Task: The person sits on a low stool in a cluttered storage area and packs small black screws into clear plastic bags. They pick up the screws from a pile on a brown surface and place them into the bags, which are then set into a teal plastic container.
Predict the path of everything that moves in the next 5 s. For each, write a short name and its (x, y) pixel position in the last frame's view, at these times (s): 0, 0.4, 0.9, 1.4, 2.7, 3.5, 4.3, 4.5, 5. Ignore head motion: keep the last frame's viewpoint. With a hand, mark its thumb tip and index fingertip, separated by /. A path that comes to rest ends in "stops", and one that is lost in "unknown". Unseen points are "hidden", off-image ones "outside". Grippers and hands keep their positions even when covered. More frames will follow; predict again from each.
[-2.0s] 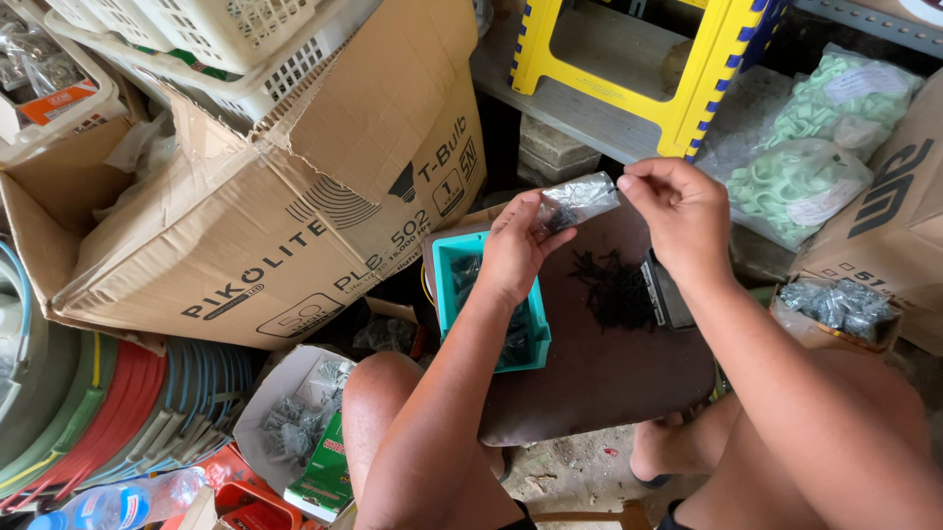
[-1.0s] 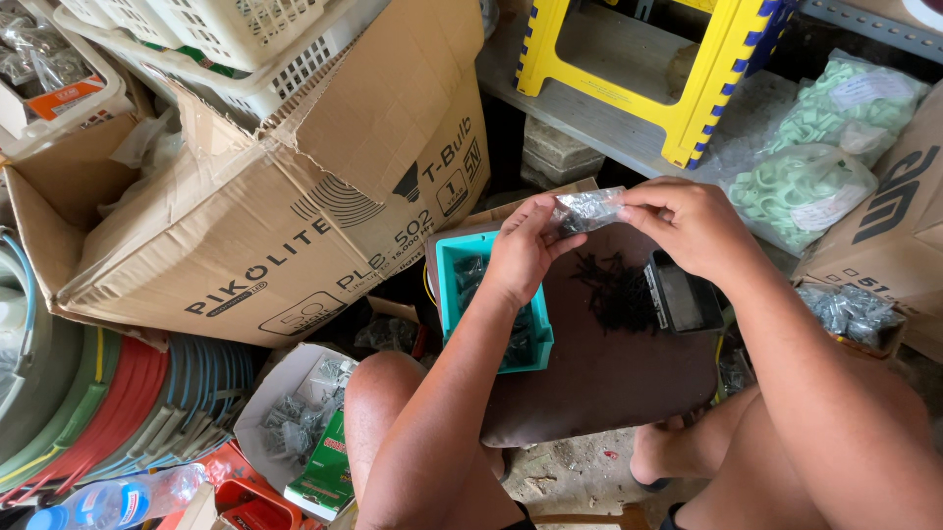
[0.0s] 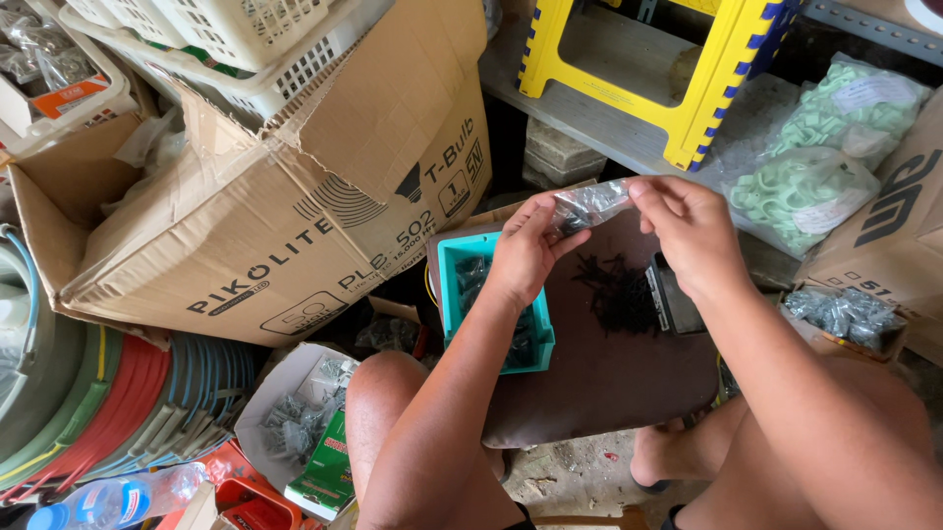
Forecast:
small clear plastic bag of screws: (591, 205) (575, 217) (570, 204) stops
left hand: (549, 201)/(565, 191) (553, 201)/(571, 197) (525, 200)/(544, 193) (525, 199)/(541, 191) (540, 202)/(556, 194) (535, 208)/(549, 199) (530, 203)/(546, 193) stops
right hand: (634, 185)/(626, 179) (589, 226)/(582, 204) (632, 193)/(621, 184) (595, 287)/(589, 288) (606, 199)/(601, 187) (627, 188)/(615, 179) (593, 286)/(591, 288) (598, 281)/(598, 280) (641, 183)/(649, 161)

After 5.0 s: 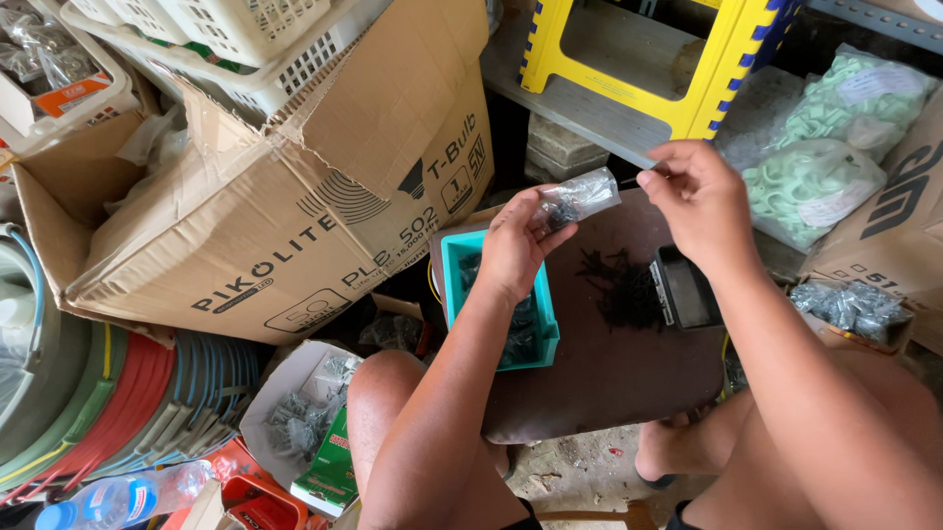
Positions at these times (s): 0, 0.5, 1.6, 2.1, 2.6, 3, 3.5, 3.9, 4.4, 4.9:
small clear plastic bag of screws: (579, 197) (588, 203) (579, 209) (575, 199) (575, 198) (582, 195) (590, 196) (593, 202) (587, 218) (591, 202)
left hand: (533, 196)/(552, 187) (543, 197)/(562, 189) (548, 205)/(558, 203) (536, 198)/(545, 193) (530, 197)/(543, 190) (564, 212)/(561, 188) (570, 217)/(565, 194) (581, 226)/(574, 191) (594, 237)/(591, 205) (559, 213)/(566, 199)
right hand: (646, 176)/(653, 154) (628, 184)/(619, 189) (614, 207)/(609, 193) (606, 300)/(609, 311) (603, 286)/(608, 286) (659, 177)/(663, 152) (657, 184)/(651, 169) (631, 195)/(622, 190) (601, 217)/(603, 204) (659, 173)/(647, 165)

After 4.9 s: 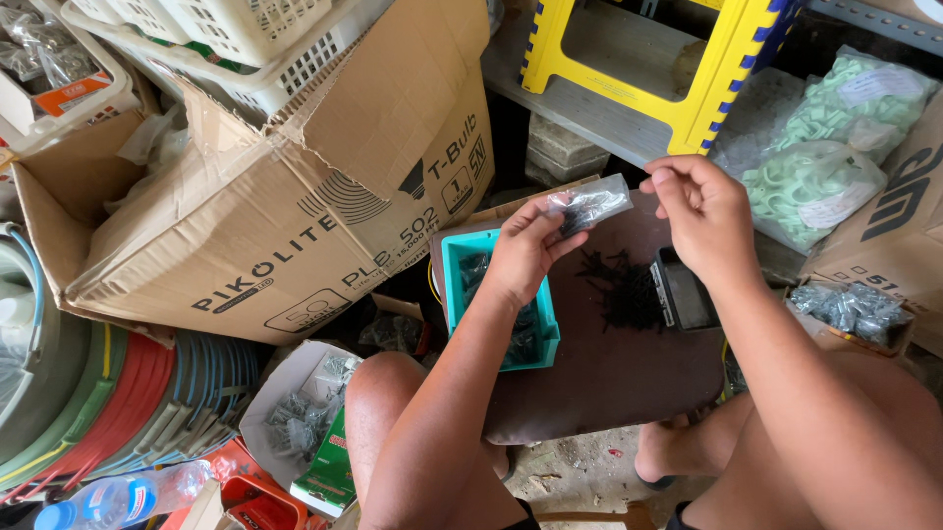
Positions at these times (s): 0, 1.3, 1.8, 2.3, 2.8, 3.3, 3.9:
small clear plastic bag of screws: (592, 203) (580, 200) (588, 204) (579, 215) (577, 218) (567, 202) (569, 201)
left hand: (560, 214)/(567, 200) (532, 204)/(545, 196) (546, 201)/(556, 202) (551, 203)/(568, 198) (545, 207)/(560, 205) (526, 199)/(538, 195) (526, 198)/(541, 191)
right hand: (660, 174)/(648, 167) (652, 188)/(656, 163) (629, 192)/(627, 184) (591, 228)/(587, 202) (601, 221)/(592, 209) (618, 289)/(607, 298) (607, 247)/(605, 248)

